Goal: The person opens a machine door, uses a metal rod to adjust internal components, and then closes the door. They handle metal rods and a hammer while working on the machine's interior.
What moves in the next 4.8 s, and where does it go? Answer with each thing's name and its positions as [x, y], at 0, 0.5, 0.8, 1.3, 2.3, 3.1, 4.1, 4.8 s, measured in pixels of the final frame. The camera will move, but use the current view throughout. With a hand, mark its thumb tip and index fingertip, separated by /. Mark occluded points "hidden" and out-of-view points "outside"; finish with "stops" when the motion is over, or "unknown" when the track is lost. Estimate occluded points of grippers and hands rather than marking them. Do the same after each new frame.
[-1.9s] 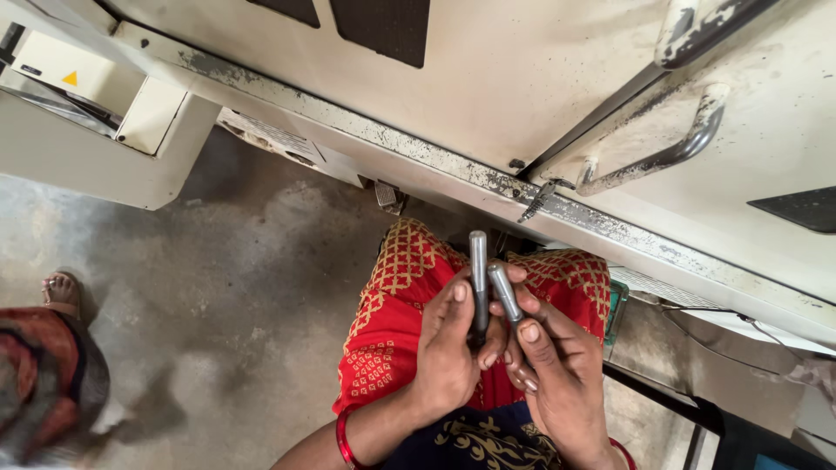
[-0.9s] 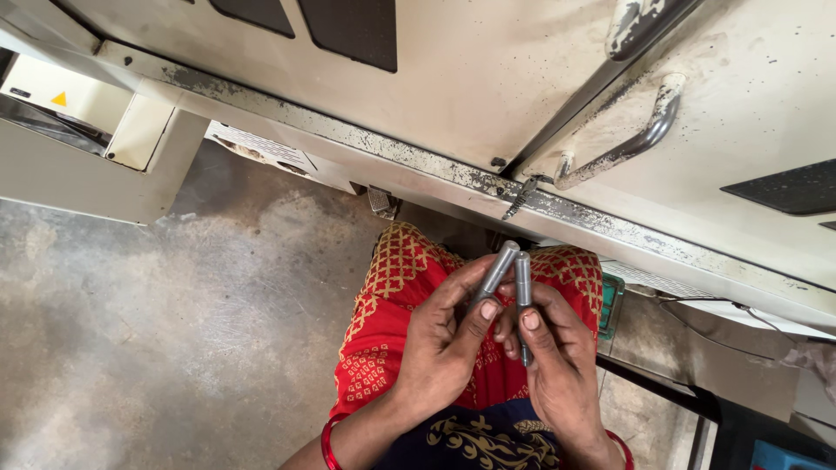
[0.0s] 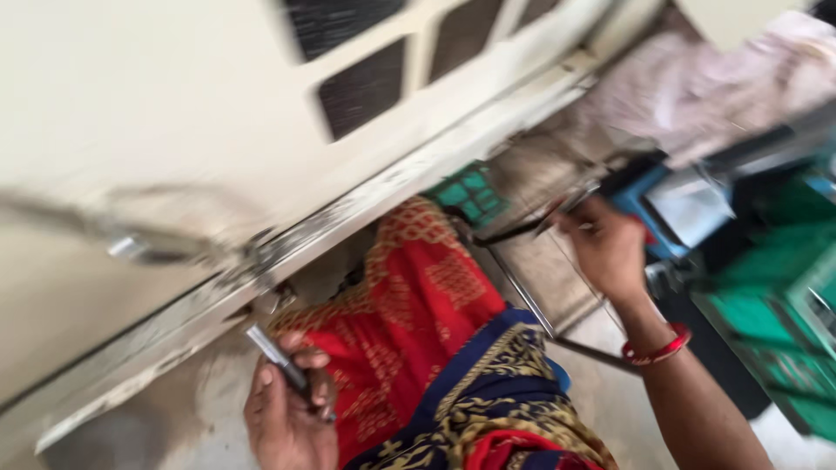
steel rod: [285, 366] [323, 344] [319, 349] [330, 351] [334, 347] [336, 346] [435, 330] [671, 246]
steel rod: [575, 206] [722, 230] [725, 230] [727, 236] [736, 223] [752, 221] [431, 326] [399, 325]
left hand: [267, 368]/[292, 339] [314, 343]/[329, 320] [316, 345]/[326, 322] [330, 345]/[336, 322] [337, 345]/[341, 322] [341, 344]/[344, 322] [446, 306]/[447, 292] [387, 296]/[405, 286]
right hand: [560, 220]/[560, 206] [713, 231]/[719, 230] [697, 231]/[720, 227] [687, 238]/[700, 236] [698, 226]/[706, 228] [704, 224]/[724, 228] [458, 354]/[450, 336] [634, 248]/[638, 241]

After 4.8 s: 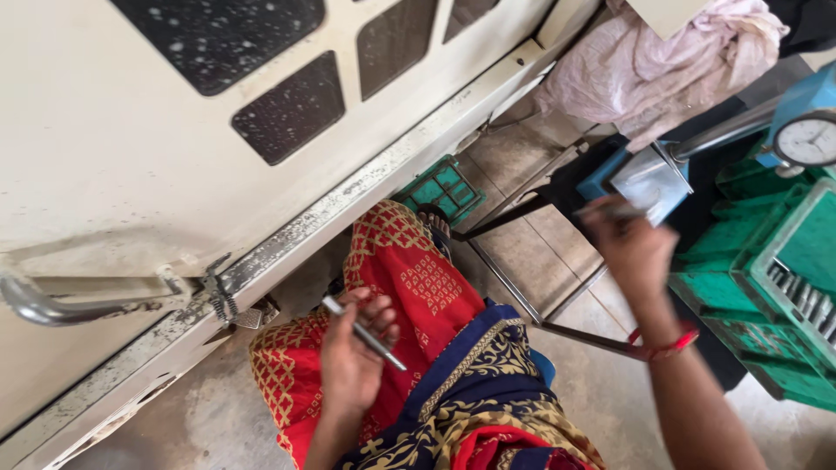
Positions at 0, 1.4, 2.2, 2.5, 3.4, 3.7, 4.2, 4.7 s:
steel rod: [624, 213] [687, 207] [696, 195] [695, 192] [711, 237] [467, 301] [609, 289] [651, 271]
steel rod: [364, 333] [363, 339] [367, 342] [367, 342] [376, 340] [437, 322] [601, 286] [641, 274]
left hand: [348, 306]/[366, 293] [349, 311]/[365, 306] [354, 315]/[369, 310] [354, 315]/[369, 309] [366, 304]/[388, 300] [435, 292]/[451, 282] [443, 303]/[461, 295] [419, 305]/[437, 300]
right hand: [589, 220]/[592, 211] [655, 213]/[665, 219] [662, 202]/[673, 207] [661, 200]/[670, 205] [688, 229]/[669, 228] [470, 325]/[466, 315] [588, 298]/[604, 296] [655, 290]/[656, 265]

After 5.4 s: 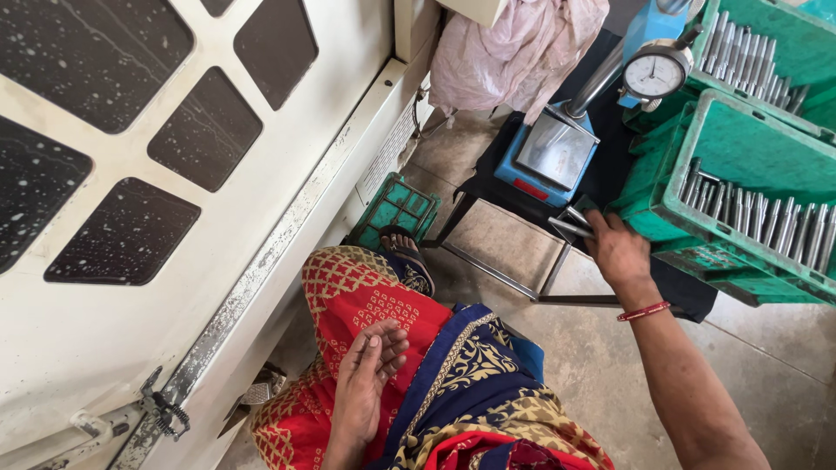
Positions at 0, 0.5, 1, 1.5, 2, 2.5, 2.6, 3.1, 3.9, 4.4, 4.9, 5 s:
steel rod: [584, 221] [493, 283] [288, 397] [261, 436] [277, 445] outside outside [267, 460] outside outside [266, 458] [270, 455]
steel rod: [575, 230] [485, 288] [284, 414] outside outside outside outside outside outside outside outside outside
flat metal snap gauge: [587, 206] [455, 311] outside outside outside outside outside outside outside outside outside outside
left hand: [373, 337]/[392, 325] [381, 333]/[398, 316] [259, 427]/[281, 415] [223, 468]/[253, 460] outside/[268, 461] [232, 462]/[269, 454] [233, 461]/[266, 454] outside/[263, 464] outside/[258, 469] outside/[260, 466] outside/[266, 468] outside/[268, 468]
right hand: [586, 239]/[589, 217] [483, 301]/[484, 275] [297, 419]/[286, 409] [280, 468]/[273, 456] outside/[290, 467] outside/[308, 469] outside/[310, 466] outside outside outside outside outside

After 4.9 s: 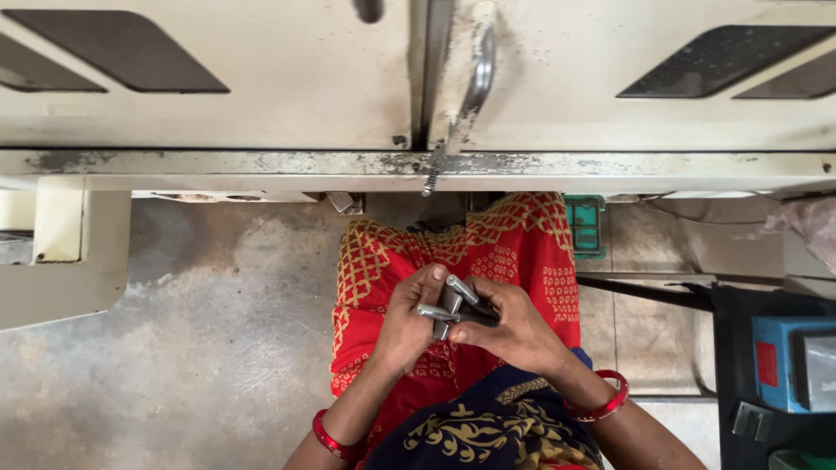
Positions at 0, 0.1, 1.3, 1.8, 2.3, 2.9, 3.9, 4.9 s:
steel rod: [470, 296] [472, 298] [682, 367] [676, 356] [595, 360] outside hidden hidden
steel rod: [444, 315] [445, 314] [671, 365] [660, 351] [585, 359] outside hidden hidden
flat metal snap gauge: [447, 313] [449, 302] [548, 329] [609, 336] [663, 342] [594, 337] [658, 350] [767, 452]
left hand: [435, 268]/[448, 297] [437, 269]/[448, 298] [525, 278]/[525, 292] [671, 369]/[701, 337] [621, 328]/[630, 300] [572, 299]/[574, 286] [602, 329]/[618, 310] outside
right hand: [449, 329]/[461, 319] [446, 334]/[458, 323] [665, 356]/[661, 348] [627, 341]/[620, 305] [616, 357]/[604, 353] outside [716, 413]/[676, 375] [742, 465]/[756, 468]

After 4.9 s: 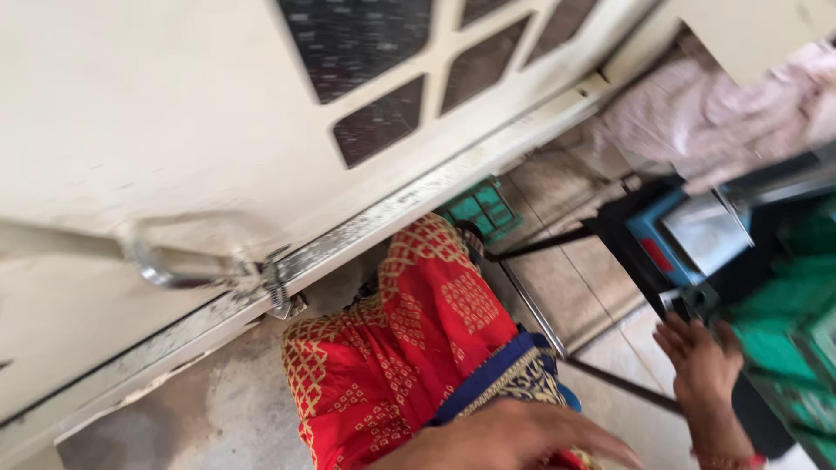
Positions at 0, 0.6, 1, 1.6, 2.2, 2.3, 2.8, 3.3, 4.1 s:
left hand: outside/[610, 444] [39, 337]/[36, 311] outside/[29, 261] [44, 233]/[86, 241] outside/[36, 256] [10, 262]/[22, 239] [11, 257]/[42, 240] outside/[69, 251] [19, 248]/[82, 261]
right hand: [694, 323]/[710, 316] [545, 386]/[538, 356] [535, 394]/[530, 359] [509, 401]/[515, 371] [518, 385]/[506, 384] [521, 385]/[506, 386] [515, 394]/[507, 388] [507, 396]/[506, 383] [505, 401]/[507, 387]

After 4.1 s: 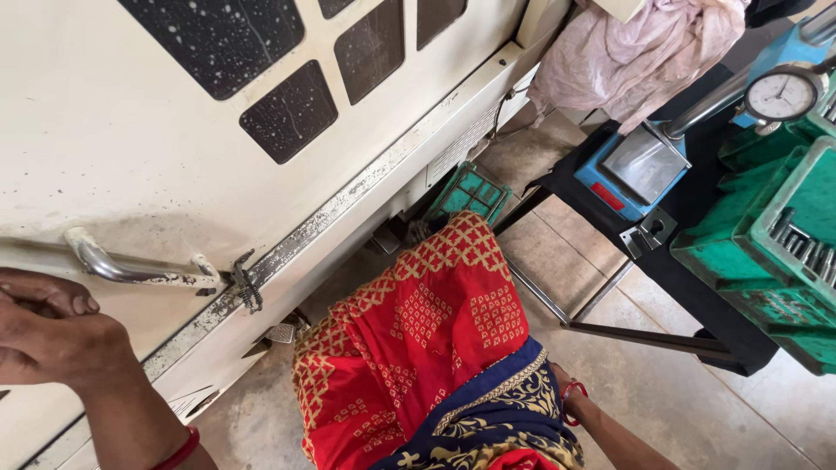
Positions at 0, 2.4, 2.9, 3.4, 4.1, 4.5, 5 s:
left hand: outside/[66, 309] [28, 369]/[51, 376] unknown
right hand: [523, 375]/[523, 361] [523, 389]/[518, 371] [519, 377]/[518, 361] [534, 389]/[529, 380] [532, 384]/[531, 370] [528, 376]/[525, 362] [520, 383]/[514, 373]

